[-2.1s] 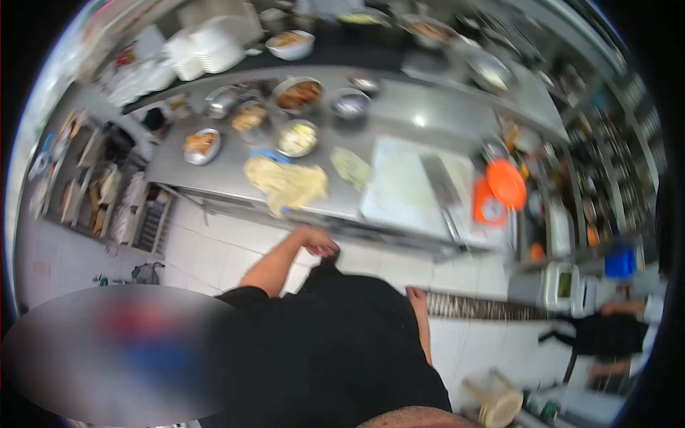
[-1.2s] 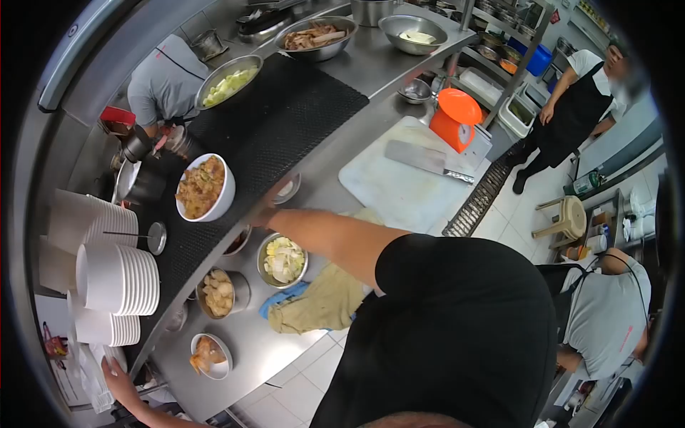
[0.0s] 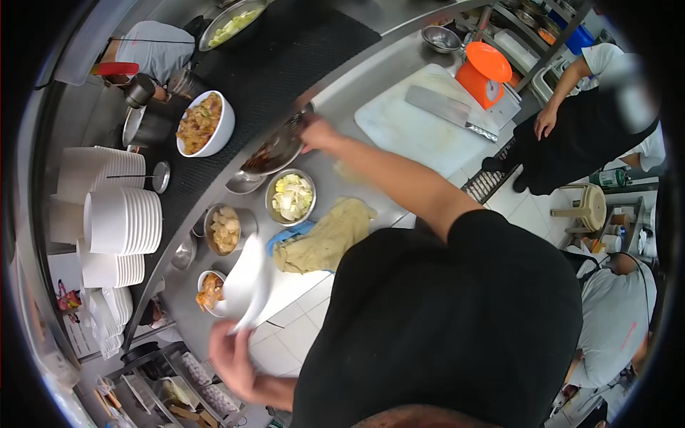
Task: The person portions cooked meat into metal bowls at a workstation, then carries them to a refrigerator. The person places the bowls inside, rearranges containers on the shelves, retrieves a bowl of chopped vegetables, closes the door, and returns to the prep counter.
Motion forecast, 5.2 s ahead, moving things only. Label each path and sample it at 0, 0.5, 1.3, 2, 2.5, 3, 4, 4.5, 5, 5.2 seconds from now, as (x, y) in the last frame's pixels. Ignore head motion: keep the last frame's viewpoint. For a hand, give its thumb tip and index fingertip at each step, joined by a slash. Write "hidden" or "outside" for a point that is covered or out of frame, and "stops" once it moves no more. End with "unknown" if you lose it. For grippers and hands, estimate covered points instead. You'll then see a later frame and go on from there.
white square dish: (246, 280) (410, 137) (423, 137) (417, 136) (412, 129) stops
metal colander bowl: (275, 147) (431, 78) (416, 101) (415, 91) (335, 113) (252, 169) (227, 173) stops
browned meat pieces: (268, 156) (434, 82) (420, 124) (415, 133) (407, 129) stops
steel bowl with red scraps: (441, 39) (441, 39) (441, 39) (441, 39) (441, 39) (441, 39) (441, 39) (441, 39) (441, 39) (426, 48)
left hand: (247, 327)/(238, 324) (406, 167)/(405, 162) (403, 149)/(382, 134) (403, 153)/(389, 143) (361, 203)/(357, 198) (327, 249)/(312, 242) (323, 245)/(317, 248) (333, 226)/(326, 223) (300, 159)/(287, 152) (298, 136)/(282, 128)
right hand: (298, 128)/(298, 126) (461, 101)/(464, 101) (458, 117)/(458, 112) (458, 101)/(458, 97) (364, 113)/(361, 109) (267, 153)/(274, 156) (318, 115)/(320, 113) (294, 84)/(294, 81) (402, 80)/(400, 77) (434, 91)/(433, 89)

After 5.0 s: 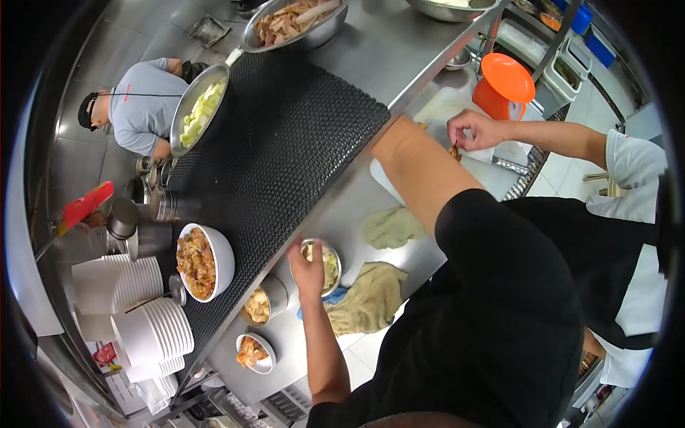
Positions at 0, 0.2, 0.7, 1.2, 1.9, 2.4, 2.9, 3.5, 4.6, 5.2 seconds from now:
wide steel bowl: hidden hidden hidden (339, 208) (422, 243) (478, 200) (504, 166) (573, 97) (546, 63) (511, 78)
steel bowl with red scraps: (458, 59) (443, 74) (395, 124) (340, 186) (422, 231) (470, 191) (496, 159) (567, 94) (549, 32) (527, 40)
small steel bowl: hidden hidden hidden hidden hidden hidden hidden (581, 91) (547, 57) (504, 80)
left hand: (318, 241)/(303, 232) (311, 210)/(293, 200) (302, 185)/(297, 183) (315, 210)/(319, 209) (387, 252)/(395, 237) (462, 219)/(461, 207) (482, 179)/(481, 171) (571, 88)/(565, 89) (546, 63)/(539, 65) (512, 85)/(505, 103)
right hand: (416, 122)/(414, 119) (455, 132)/(453, 129) (431, 106)/(430, 104) (367, 208)/(356, 204) (582, 87)/(582, 76) outside (537, 5)/(537, 7) (594, 77)/(593, 68) (563, 20)/(556, 18) (541, 20)/(538, 22)

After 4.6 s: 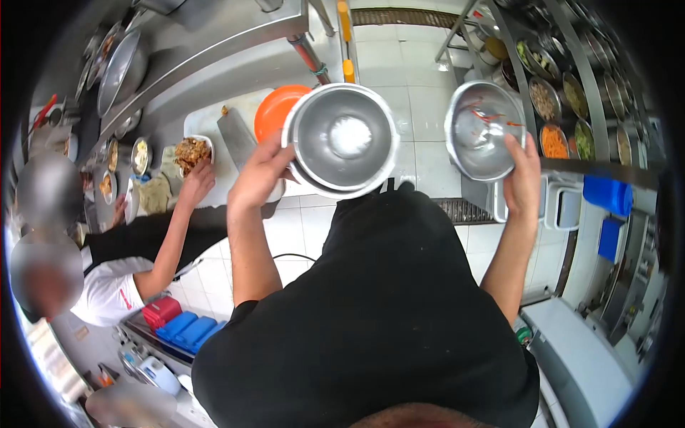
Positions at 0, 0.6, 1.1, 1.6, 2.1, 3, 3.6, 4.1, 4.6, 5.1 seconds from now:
wide steel bowl: (340, 143) (280, 126) (286, 138) stops
steel bowl with red scraps: (487, 131) (433, 108) (359, 98) (291, 126) stops
small steel bowl: (345, 138) (274, 123) (250, 138) (229, 178) (225, 186) hidden (226, 164) (247, 144) (241, 147) (241, 148)
large steel mixing bowl: (104, 50) (104, 50) (104, 50) (104, 50) (104, 50) hidden (180, 130) (198, 131) (193, 138) (194, 137)
pale meat strips: (103, 57) (103, 57) (103, 57) (103, 57) (103, 57) hidden (176, 127) (222, 126) (234, 146) (234, 148)
left hand: (293, 142)/(302, 137) (254, 134)/(233, 145) (220, 151)/(217, 154) (220, 205)/(224, 192) (220, 214)/(214, 195) unknown
right hand: (510, 136)/(509, 124) (464, 101)/(460, 100) (391, 82)/(390, 83) (293, 106)/(302, 103) (72, 84)/(86, 63) unknown

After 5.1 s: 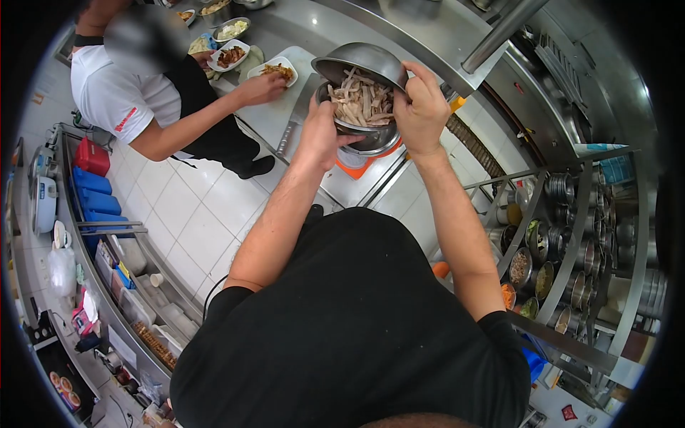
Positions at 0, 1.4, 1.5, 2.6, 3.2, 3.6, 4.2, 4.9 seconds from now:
small steel bowl: (358, 107) (340, 102) (342, 102) (306, 115) (295, 122) (314, 123) (315, 122) (318, 117)
large steel mixing bowl: (361, 66) (390, 29) (391, 29) (411, 99) (369, 118) (377, 121) stops
pale meat strips: (361, 102) (342, 101) (342, 101) (304, 115) (294, 123) (314, 124) (316, 122) (319, 118)
left hand: (334, 104)/(336, 86) (311, 105)/(317, 81) (310, 106)/(316, 82) (271, 115)/(283, 96) (267, 130)/(273, 115) (285, 130)/(292, 114) (288, 127)/(296, 111) (290, 125)/(293, 107)
right hand: (403, 88)/(410, 91) (438, 50)/(431, 48) (434, 52)/(427, 52) (455, 83)/(451, 77) (397, 112)/(406, 101) (363, 116)/(360, 104) (354, 142)/(363, 121) (365, 166)/(370, 139)

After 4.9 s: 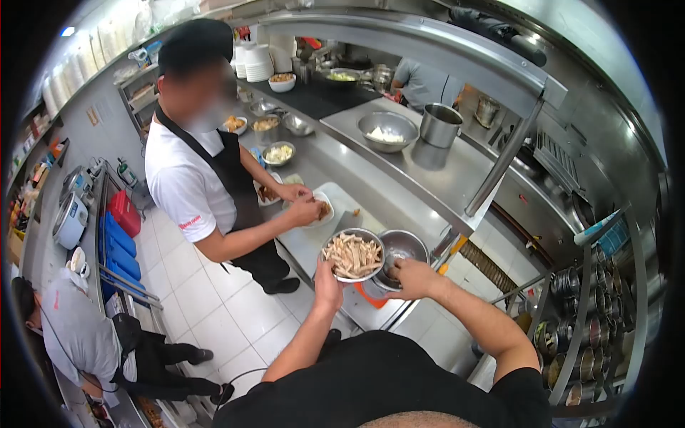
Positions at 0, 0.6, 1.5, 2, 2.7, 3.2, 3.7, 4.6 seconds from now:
small steel bowl: (354, 256) (353, 258) (349, 265) (358, 266) (356, 240) (366, 256) (357, 256) (494, 392)
pale meat strips: (353, 256) (353, 258) (349, 264) (357, 266) (356, 240) (366, 256) (357, 255) (495, 391)
steel pot with handle: (440, 125) (440, 125) (440, 125) (440, 125) (440, 125) (440, 126) (492, 155) (488, 407)
left hand: (332, 260)/(334, 245) (335, 262)/(338, 247) (328, 269)/(333, 255) (336, 267)/(339, 250) (329, 239)/(336, 221) (343, 251)/(352, 229) (339, 237)/(351, 233) (497, 376)/(500, 375)
right hand: (389, 297)/(394, 274) (389, 298)/(397, 279) (397, 236)/(406, 253) (349, 235)/(354, 242) (431, 197)/(431, 196) (458, 139)/(461, 124) (492, 183)/(500, 179) (475, 425)/(485, 424)

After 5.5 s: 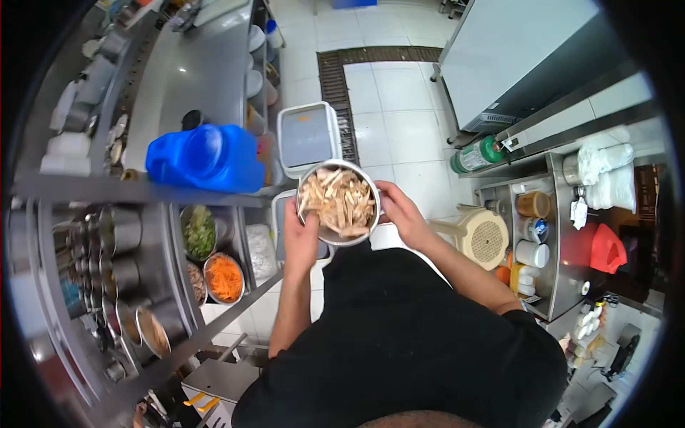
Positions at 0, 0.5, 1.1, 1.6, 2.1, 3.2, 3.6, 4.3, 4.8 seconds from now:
small steel bowl: (337, 202) (396, 75) outside outside outside outside outside outside hidden
pale meat strips: (337, 200) (395, 74) outside outside outside outside outside outside hidden
steel pot with handle: (345, 212) (400, 77) outside outside outside hidden hidden hidden hidden
glass refrigerator door: hidden hidden hidden outside outside outside outside (536, 18) hidden
left hand: (314, 211)/(310, 195) (371, 73)/(370, 67) outside outside outside outside outside outside unknown
right hand: (380, 202)/(373, 185) (415, 80)/(415, 78) outside outside outside outside unknown

